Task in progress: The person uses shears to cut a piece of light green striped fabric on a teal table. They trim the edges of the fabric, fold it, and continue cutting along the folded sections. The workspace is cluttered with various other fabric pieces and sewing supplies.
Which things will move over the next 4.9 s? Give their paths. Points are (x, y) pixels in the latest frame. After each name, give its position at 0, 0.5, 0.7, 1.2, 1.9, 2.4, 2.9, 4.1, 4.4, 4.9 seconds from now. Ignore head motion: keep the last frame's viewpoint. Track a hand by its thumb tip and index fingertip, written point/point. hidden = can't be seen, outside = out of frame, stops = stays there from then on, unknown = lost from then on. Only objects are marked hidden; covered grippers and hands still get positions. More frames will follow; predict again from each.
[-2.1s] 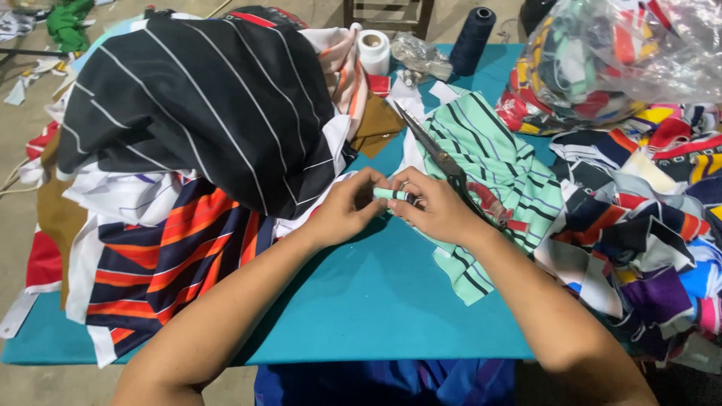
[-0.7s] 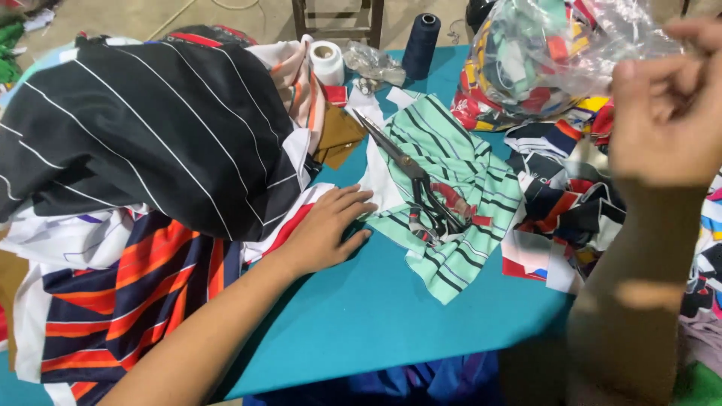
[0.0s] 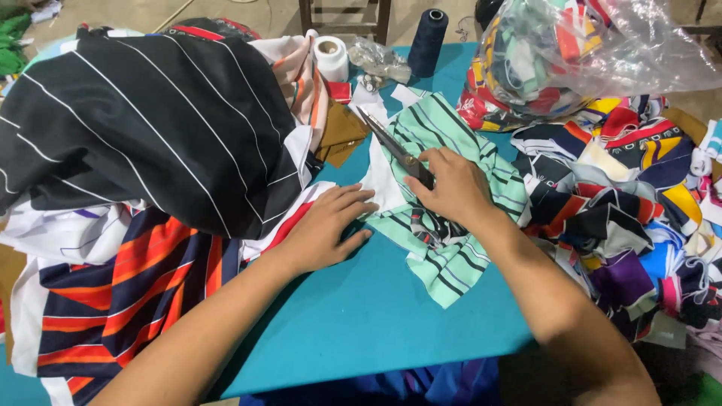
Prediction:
large shears with cloth-wrapped handles: (415, 168) (424, 154) (450, 135) (449, 129) (467, 153) (464, 146) (487, 173) stops
light green striped fabric with white border: (449, 203) (423, 206) (399, 200) (394, 189) (397, 204) (398, 210) (388, 204) (380, 216) (391, 214) (392, 210)
left hand: (369, 232)/(378, 211) (352, 219)/(355, 213) (321, 190)/(328, 165) (353, 216)/(344, 217) (367, 222)/(352, 227) (369, 225)/(357, 231) (368, 224)/(355, 233) (368, 224)/(357, 232) (375, 229)/(373, 223) (362, 144)/(363, 131)
right hand: (411, 178)/(422, 163) (420, 166)/(428, 141) (445, 149)/(445, 127) (445, 140)/(446, 115) (463, 160)/(477, 156) (452, 172)/(471, 128) (419, 222)/(425, 184) (419, 188)/(403, 181) (412, 180)/(405, 166) (418, 165)/(407, 165)

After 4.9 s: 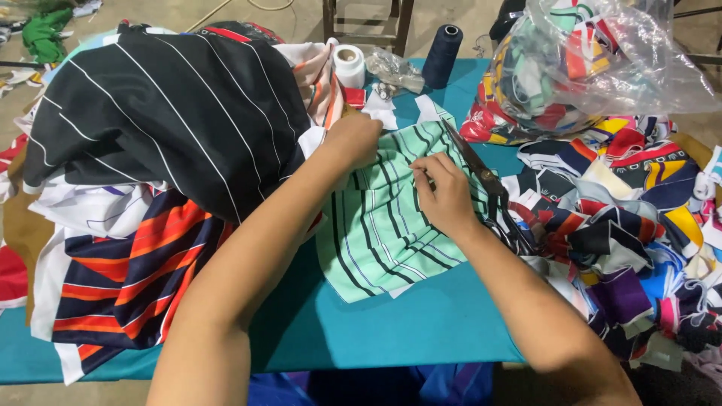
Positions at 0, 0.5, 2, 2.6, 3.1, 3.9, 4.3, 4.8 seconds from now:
large shears with cloth-wrapped handles: (489, 180) (489, 180) (489, 180) (489, 180) (489, 180) (489, 180) (488, 174) (479, 162)
light green striped fabric with white border: (393, 206) (389, 193) (397, 165) (396, 165) stops
left hand: (371, 147)/(372, 134) (373, 95)/(373, 93) (390, 230)/(392, 203) (387, 261)/(393, 196) (387, 243)/(387, 187) (373, 198)/(370, 168) (386, 221)/(385, 191) (393, 249)/(399, 196)
right hand: (422, 168)/(411, 168) (413, 172)/(415, 165) (416, 184)/(415, 177) (409, 182)/(420, 159) (397, 189)/(415, 148) (417, 172)/(421, 166) (483, 167)/(484, 159) (480, 167)/(491, 158)

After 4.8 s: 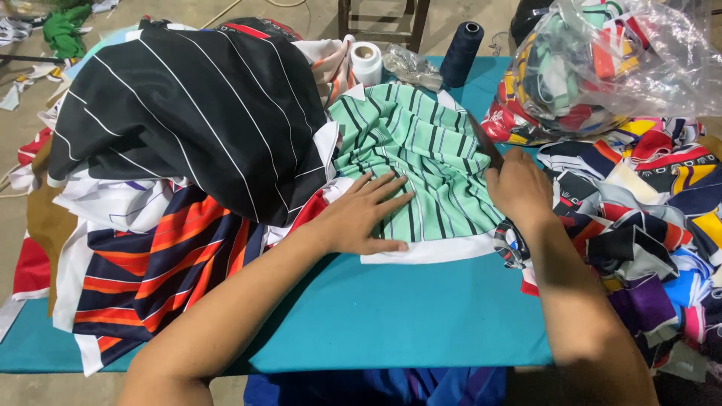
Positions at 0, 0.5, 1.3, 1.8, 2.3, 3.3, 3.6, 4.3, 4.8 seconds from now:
large shears with cloth-wrapped handles: (496, 164) (466, 143) (374, 134) (275, 170) (262, 172) stops
light green striped fabric with white border: (417, 169) (408, 173) (389, 179) (389, 179) (389, 179) (427, 209) (428, 213) (426, 202) (426, 198)
left hand: (409, 250)/(415, 196) (411, 238)/(394, 217) (401, 233)/(398, 210) (309, 246)/(306, 216) (305, 228)/(270, 237) (472, 137)/(474, 118) (457, 115)/(462, 104) (394, 106)/(397, 98) (468, 162)/(469, 127)
right hand: (497, 168)/(508, 159) (461, 156)/(469, 126) (355, 143)/(363, 102) (440, 230)/(435, 211) (518, 230)/(508, 200) (478, 189)/(472, 173) (511, 171)/(503, 158) (494, 162)/(507, 154) (516, 189)/(516, 192)

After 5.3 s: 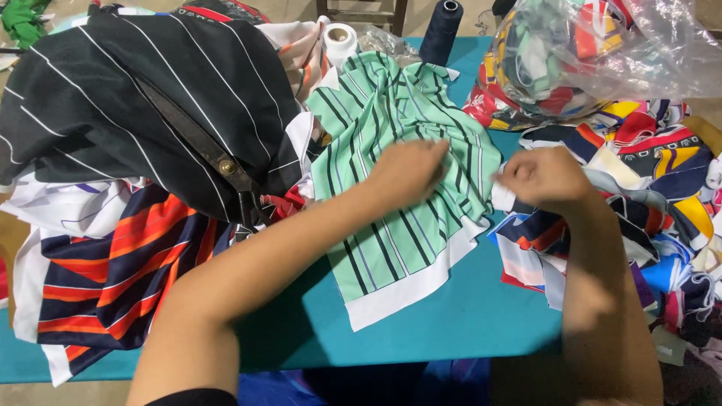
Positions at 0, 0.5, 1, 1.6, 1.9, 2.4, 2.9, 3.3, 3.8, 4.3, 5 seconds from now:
large shears with cloth-wrapped handles: (229, 168) (229, 168) (229, 168) (229, 168) (229, 168) (229, 168) (229, 168) (229, 168) (227, 168) (243, 179) (435, 111)
light green striped fabric with white border: (400, 186) (415, 177) (421, 180) (421, 177) (427, 174) (422, 168) (403, 163) stops
left hand: (440, 173)/(442, 162) (433, 301)/(457, 233) (426, 285)/(422, 281) (334, 87)/(338, 59) (395, 212)/(397, 175) (367, 208)/(368, 172) (322, 267)/(318, 262) (212, 203)/(210, 237) (217, 202)/(217, 237) (221, 202)/(218, 237) (252, 218)/(245, 235)
right hand: (499, 176)/(510, 182) (549, 144)/(558, 128) (448, 180)/(441, 164) (443, 181)/(441, 168) (437, 191)/(444, 160) (468, 181)/(458, 158) (441, 201)/(452, 176) (282, 237)/(262, 209) (256, 242)/(244, 170) (267, 251)/(249, 214) (414, 186)/(431, 125)

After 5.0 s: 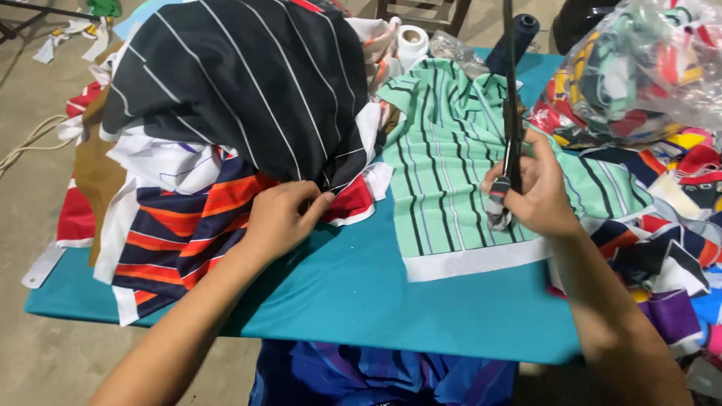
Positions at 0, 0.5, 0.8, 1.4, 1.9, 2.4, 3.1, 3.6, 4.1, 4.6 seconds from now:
large shears with cloth-wrapped handles: (512, 118) (522, 127) (507, 122) (547, 152) (522, 129) (520, 128) (516, 127) (464, 126) (474, 107) (535, 158)
light green striped fabric with white border: (468, 167) (468, 167) (469, 167) (478, 174) (473, 173) (471, 162) (479, 156) (470, 162) (499, 152) (478, 153)
left hand: (326, 196)/(316, 212) (494, 227)/(480, 221) (427, 33)/(423, 36) (431, 201)/(434, 186) (425, 201)/(397, 186) (439, 204)/(433, 166) (438, 216)/(463, 210) (416, 197)/(446, 200) (425, 192)/(450, 196) (431, 205)/(458, 203)
right hand: (479, 188)/(506, 131) (503, 176)/(534, 137) (499, 177)/(526, 135) (540, 201)/(562, 170) (490, 170)/(523, 141) (494, 174)/(531, 142) (485, 170)/(524, 138) (488, 163)/(491, 110) (457, 133)/(459, 117) (529, 223)/(531, 186)

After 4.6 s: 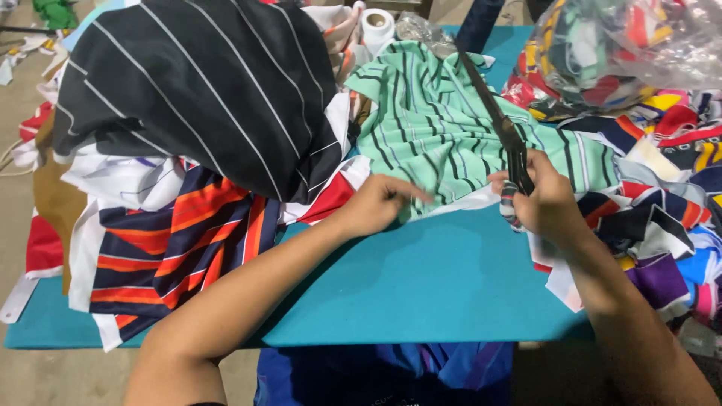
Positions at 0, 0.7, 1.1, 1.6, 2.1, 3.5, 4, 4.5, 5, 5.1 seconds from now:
large shears with cloth-wrapped handles: (510, 135) (465, 116) (481, 119) (484, 117) (493, 116) (437, 226) (423, 211) stops
left hand: (408, 193)/(435, 189) (383, 161)/(409, 149) (398, 180)/(420, 164) (395, 165)/(419, 146) (404, 173)/(433, 167) (398, 145)/(401, 106) (405, 164)/(408, 107) (403, 170)/(411, 110) (403, 179)/(416, 117) (405, 178)/(417, 116)
right hand: (509, 202)/(508, 164) (441, 159)/(455, 145) (465, 172)/(487, 145) (458, 165)/(486, 144) (463, 164)/(493, 120) (466, 277)/(433, 245) (431, 249)/(414, 230) (421, 260)/(411, 237) stops

